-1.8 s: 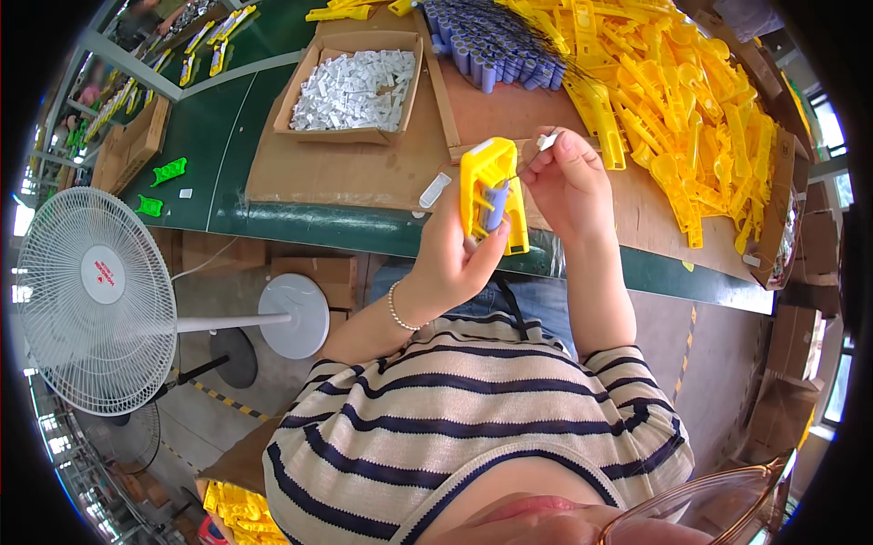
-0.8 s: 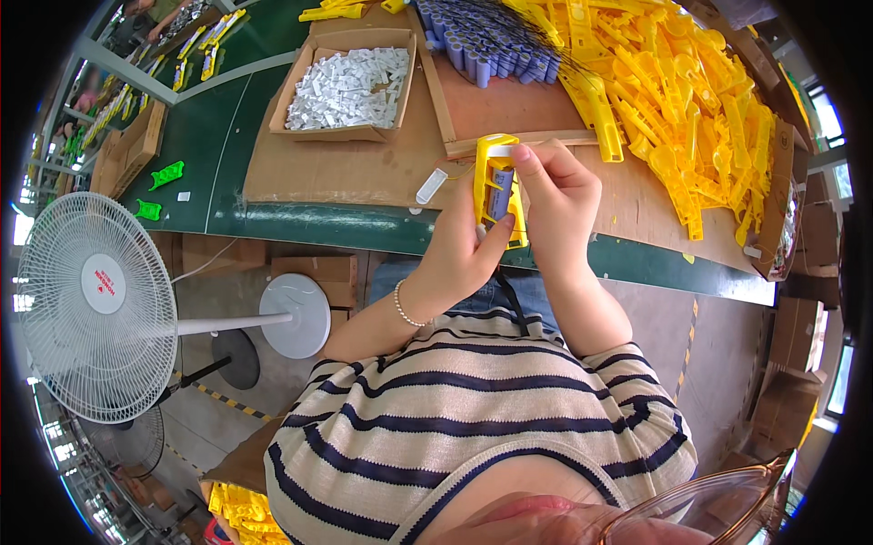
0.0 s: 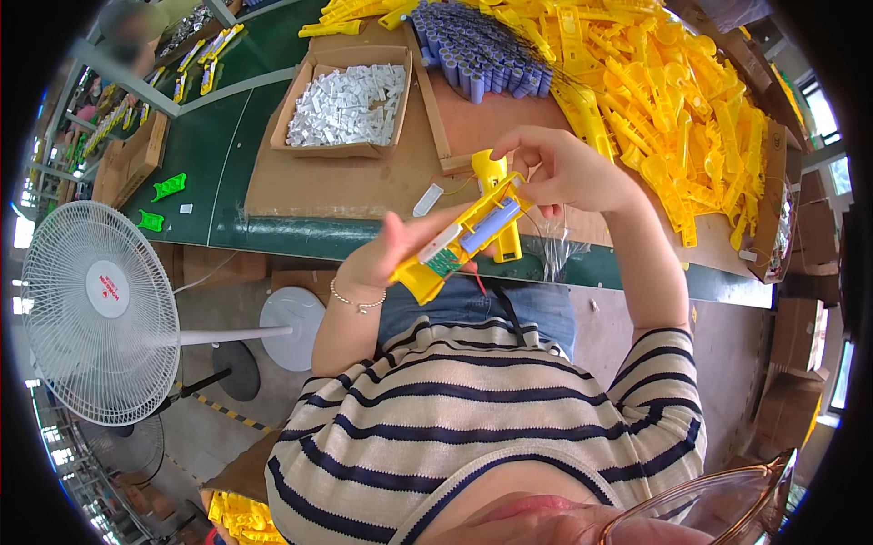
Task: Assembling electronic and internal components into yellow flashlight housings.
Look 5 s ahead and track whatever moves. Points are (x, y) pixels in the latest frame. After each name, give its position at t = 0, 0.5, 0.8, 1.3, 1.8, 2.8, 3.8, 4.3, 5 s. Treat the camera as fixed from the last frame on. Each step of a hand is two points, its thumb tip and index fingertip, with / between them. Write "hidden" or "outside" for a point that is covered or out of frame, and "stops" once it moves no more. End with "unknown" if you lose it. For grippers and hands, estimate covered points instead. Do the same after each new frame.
yellow flashlight housing with battery and circuit board: (457, 238) (443, 121) (327, 47) (266, 62) (254, 52) stops
yellow flashlight housing with circuit board and wires: hidden hidden hidden outside outside (354, 165) (513, 211) (520, 223) (519, 217)
white rectangular LED panel: hidden hidden hidden hidden (582, 13) (559, 220) (548, 184) hidden hidden
left hand: (405, 219)/(478, 201) (448, 148)/(436, 114) (329, 51)/(327, 38) (267, 56)/(259, 55) (348, 18)/outside (346, 195)/(351, 128) (495, 243)/(513, 192) (507, 242)/(527, 232) (500, 235)/(527, 225)
right hand: (521, 197)/(499, 172) (448, 186)/(458, 152) (514, 16)/outside outside outside (579, 227)/(569, 221) (556, 196)/(553, 176) (547, 168)/(529, 164) (558, 173)/(528, 162)

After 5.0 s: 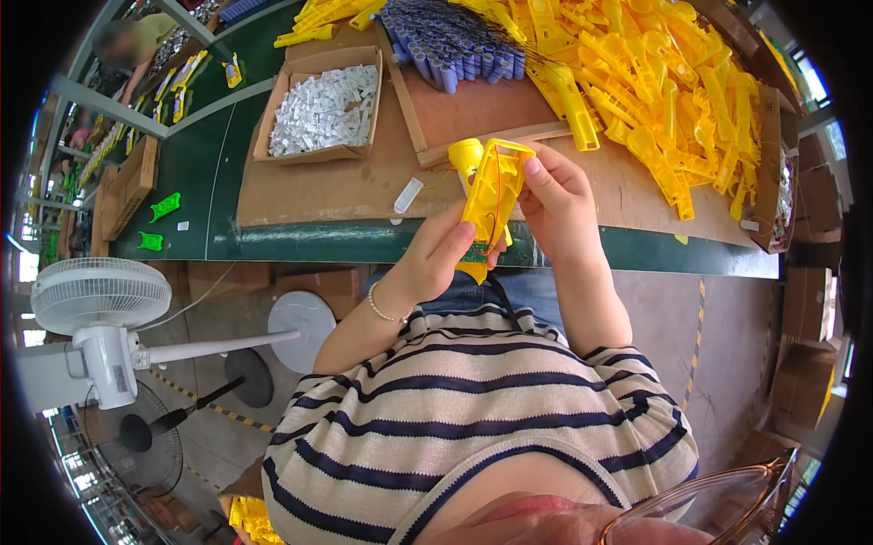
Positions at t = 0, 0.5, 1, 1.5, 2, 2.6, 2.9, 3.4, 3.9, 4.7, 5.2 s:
yellow flashlight housing with circuit board and wires: (492, 204) (469, 177) (464, 177) (441, 171) (444, 174) (443, 176) (436, 174) (448, 173) (426, 170) (443, 172) (443, 173)
left hand: (472, 224)/(504, 211) (462, 203)/(467, 156) (456, 203)/(464, 160) (429, 189)/(450, 158) (424, 187)/(451, 154) (420, 186)/(444, 152) (412, 182)/(440, 153) (432, 189)/(444, 149) (414, 187)/(428, 151) (437, 199)/(435, 150) (442, 201)/(434, 150)
right hand: (528, 156)/(498, 148) (479, 203)/(488, 192) (487, 198)/(493, 180) (484, 256)/(487, 241) (479, 217)/(484, 208) (484, 223)/(490, 218) (483, 232)/(493, 217) (479, 215)/(477, 197) (503, 235)/(508, 231) (460, 217)/(466, 219) (462, 214)/(461, 209)

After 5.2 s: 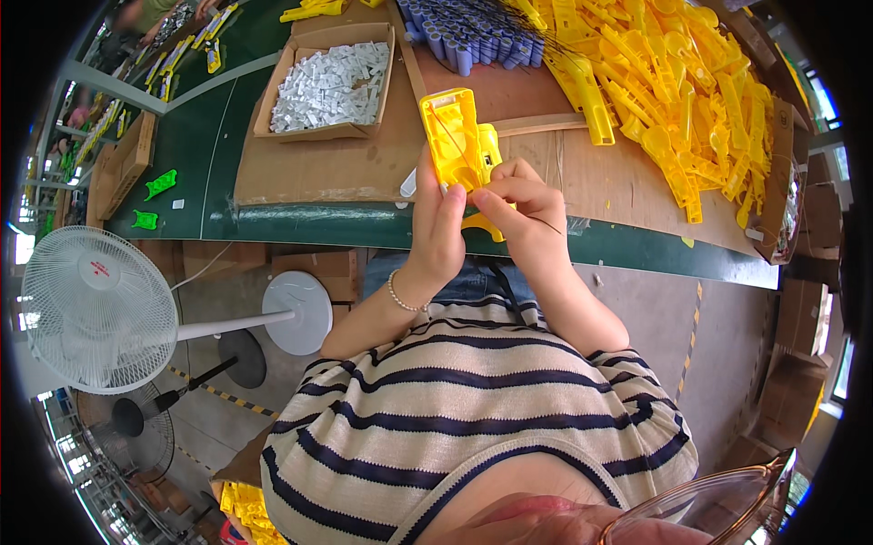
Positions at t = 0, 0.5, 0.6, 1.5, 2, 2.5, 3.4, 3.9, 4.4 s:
yellow flashlight housing with circuit board and wires: (457, 158) (474, 165) (474, 166) (432, 164) (423, 150) (449, 146) (460, 164) (441, 158) (447, 158)
blue cylindrical battery with black wire: hidden hidden hidden hidden (477, 64) (462, 152) (463, 158) (500, 157) (511, 150)
left hand: (456, 188)/(449, 133) (471, 196)/(467, 142) (469, 197)/(463, 142) (436, 176)/(433, 145) (428, 164)/(423, 135) (454, 170)/(438, 134) (473, 198)/(459, 146) (474, 194)/(441, 137) (471, 196)/(442, 139)
right hand: (475, 203)/(473, 197) (491, 190)/(488, 186) (489, 194)/(487, 193) (549, 92)/(531, 93) (462, 67)/(479, 68) (465, 175)/(473, 169) (464, 163)/(472, 171) (510, 172)/(492, 161) (501, 181)/(508, 146)

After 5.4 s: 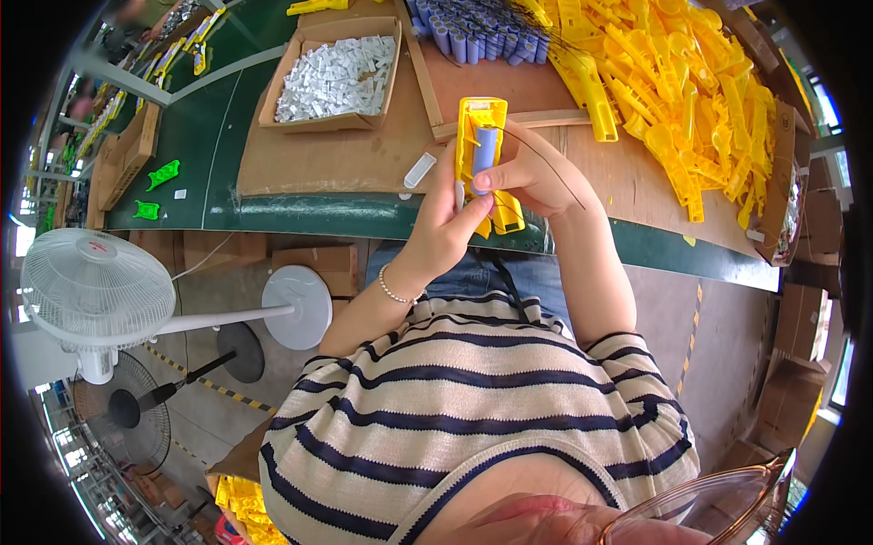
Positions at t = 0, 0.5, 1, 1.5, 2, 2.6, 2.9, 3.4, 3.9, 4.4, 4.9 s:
yellow flashlight housing with circuit board and wires: (479, 159) (427, 181) (345, 183) (335, 175) (407, 156) (464, 176) (461, 196) (435, 219) (415, 116) (239, 41) (212, 71)
blue cylindrical battery with black wire: (484, 158) (426, 165) (341, 171) (330, 166) (411, 154) (472, 184) (465, 190) (462, 196) (426, 140) (242, 44) (209, 74)
small white plastic clip: hidden hidden hidden (368, 50) (422, 122) (471, 151) hidden hidden hidden hidden hidden
left hand: (486, 190)/(466, 134) (434, 187)/(440, 163) (352, 189)/(359, 174) (346, 183)/(350, 168) (428, 184)/(419, 165) (475, 212)/(460, 181) (474, 218)/(466, 190) (357, 175)/(441, 173) (427, 134)/(422, 115) (240, 39)/(242, 42) (209, 69)/(203, 74)
right hand: (472, 163)/(466, 136) (424, 169)/(416, 158) (392, 56)/(388, 58) (373, 57)/(365, 47) (435, 126)/(435, 117) (476, 146)/(494, 132) (468, 145)/(467, 124) (496, 168)/(478, 147) (440, 176)/(444, 143) (550, 63)/(548, 43) outside

